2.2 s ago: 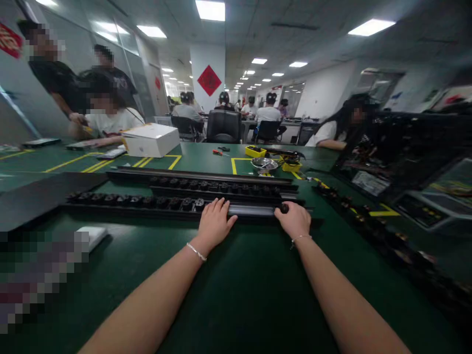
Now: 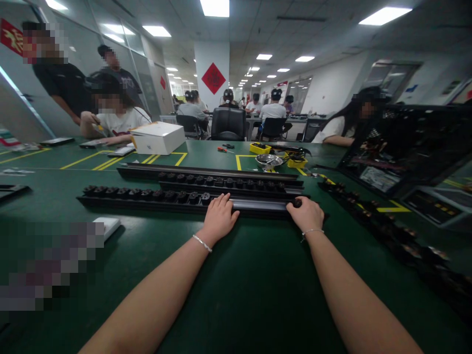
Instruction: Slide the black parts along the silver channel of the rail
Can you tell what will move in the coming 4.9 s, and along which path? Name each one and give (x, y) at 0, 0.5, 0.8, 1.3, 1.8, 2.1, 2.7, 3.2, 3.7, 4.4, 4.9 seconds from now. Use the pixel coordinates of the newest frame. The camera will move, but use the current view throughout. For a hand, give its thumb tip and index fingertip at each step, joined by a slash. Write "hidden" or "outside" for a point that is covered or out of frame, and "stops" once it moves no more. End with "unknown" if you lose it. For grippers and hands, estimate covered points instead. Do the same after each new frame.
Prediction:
round black plastic part: (297, 203) (301, 206) (302, 206) (303, 206) (306, 207) (307, 207) (309, 206) (312, 207) (315, 206) (322, 208) (325, 209)
right hand: (291, 204)/(295, 201) (292, 207)/(297, 204) (295, 208)/(300, 204) (297, 208)/(302, 202) (299, 208)/(307, 200) (300, 207)/(309, 200) (302, 208)/(310, 201) (306, 208)/(312, 200) (309, 208)/(313, 200) (312, 209)/(319, 202) (315, 209)/(320, 206)

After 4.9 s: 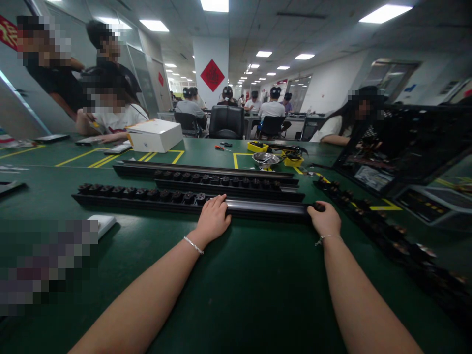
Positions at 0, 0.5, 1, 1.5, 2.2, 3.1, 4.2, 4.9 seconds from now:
round black plastic part: (319, 206) (325, 207) (326, 207) (327, 199) (328, 190) hidden hidden hidden
round black plastic part: (201, 198) (201, 198) (201, 198) (201, 198) (201, 198) (201, 198) (211, 194) (217, 196)
left hand: (229, 215)/(229, 208) (228, 215)/(229, 207) (228, 215)/(229, 208) (229, 215)/(229, 208) (228, 215)/(229, 211) (232, 212)/(232, 207) (217, 199)/(209, 191) (220, 201)/(213, 190)

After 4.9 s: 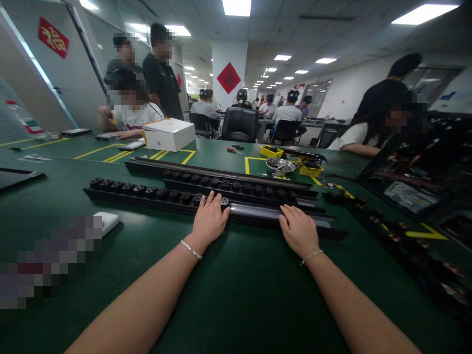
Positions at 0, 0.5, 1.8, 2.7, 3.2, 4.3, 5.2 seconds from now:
round black plastic part: (225, 203) (226, 202) (233, 203) (237, 204) (241, 205) (246, 206) (251, 207)
left hand: (228, 208)/(221, 195) (230, 208)/(219, 196) (233, 210)/(228, 198) (232, 215)/(229, 200) (234, 215)/(229, 199) (236, 215)/(228, 199) (237, 217)/(230, 200)
right hand: (281, 215)/(280, 206) (281, 215)/(280, 206) (272, 213)/(271, 206) (232, 205)/(235, 199) (237, 205)/(239, 200) (244, 206)/(244, 203) (246, 208)/(249, 206)

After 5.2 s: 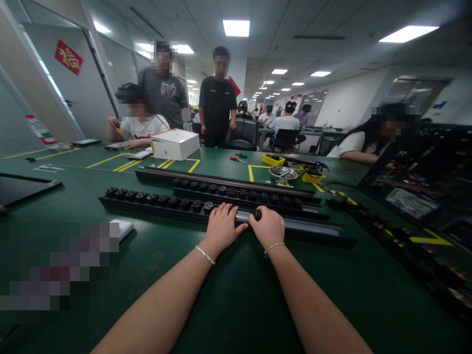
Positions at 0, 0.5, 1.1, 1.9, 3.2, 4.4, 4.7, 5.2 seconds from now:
round black plastic part: (258, 214) (261, 214) (266, 215) (269, 216) (275, 216) (279, 216) (283, 217) (285, 217)
right hand: (253, 215)/(256, 214) (256, 216)/(260, 212) (262, 216)/(265, 215) (265, 217)/(267, 214) (271, 218)/(273, 215) (275, 219)/(278, 215) (278, 219)/(281, 215) (281, 220)/(283, 213)

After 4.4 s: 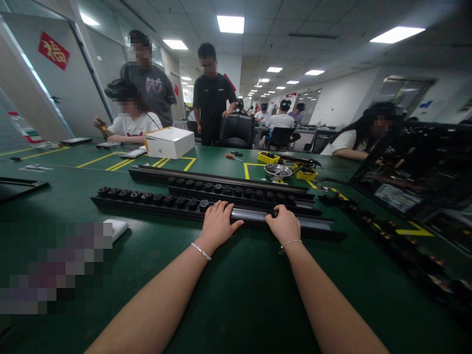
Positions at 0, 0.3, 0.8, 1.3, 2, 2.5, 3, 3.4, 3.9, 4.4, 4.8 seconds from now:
round black plastic part: (274, 212) (278, 213) (280, 213) (283, 213) (285, 213) (286, 214) (289, 214) (291, 214) (295, 216) (297, 216) (300, 217)
right hand: (271, 215)/(274, 211) (273, 215)/(277, 211) (276, 216)/(278, 210) (279, 216)/(281, 209) (282, 217)/(282, 208) (284, 217)/(283, 210) (284, 217)/(287, 210) (287, 217)/(287, 210) (289, 218)/(293, 216) (292, 218)/(293, 216) (295, 218)/(297, 215)

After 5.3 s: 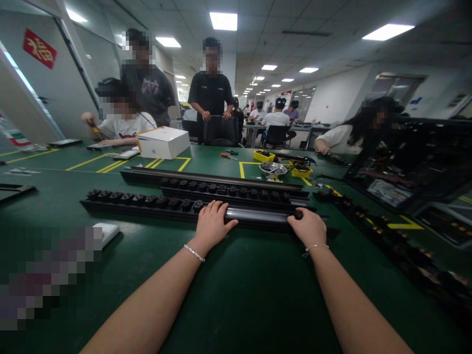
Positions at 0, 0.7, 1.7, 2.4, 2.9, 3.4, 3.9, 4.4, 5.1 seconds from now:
round black plastic part: (299, 214) (302, 214) (309, 215) (313, 215) (315, 216) (318, 215) (321, 214) (328, 216) (335, 219)
right hand: (293, 216)/(296, 211) (297, 216)/(301, 209) (302, 217)/(306, 210) (305, 217)/(310, 211) (307, 217)/(312, 213) (310, 217)/(315, 210) (313, 217)/(321, 209) (318, 218)/(325, 210) (323, 219)/(330, 217)

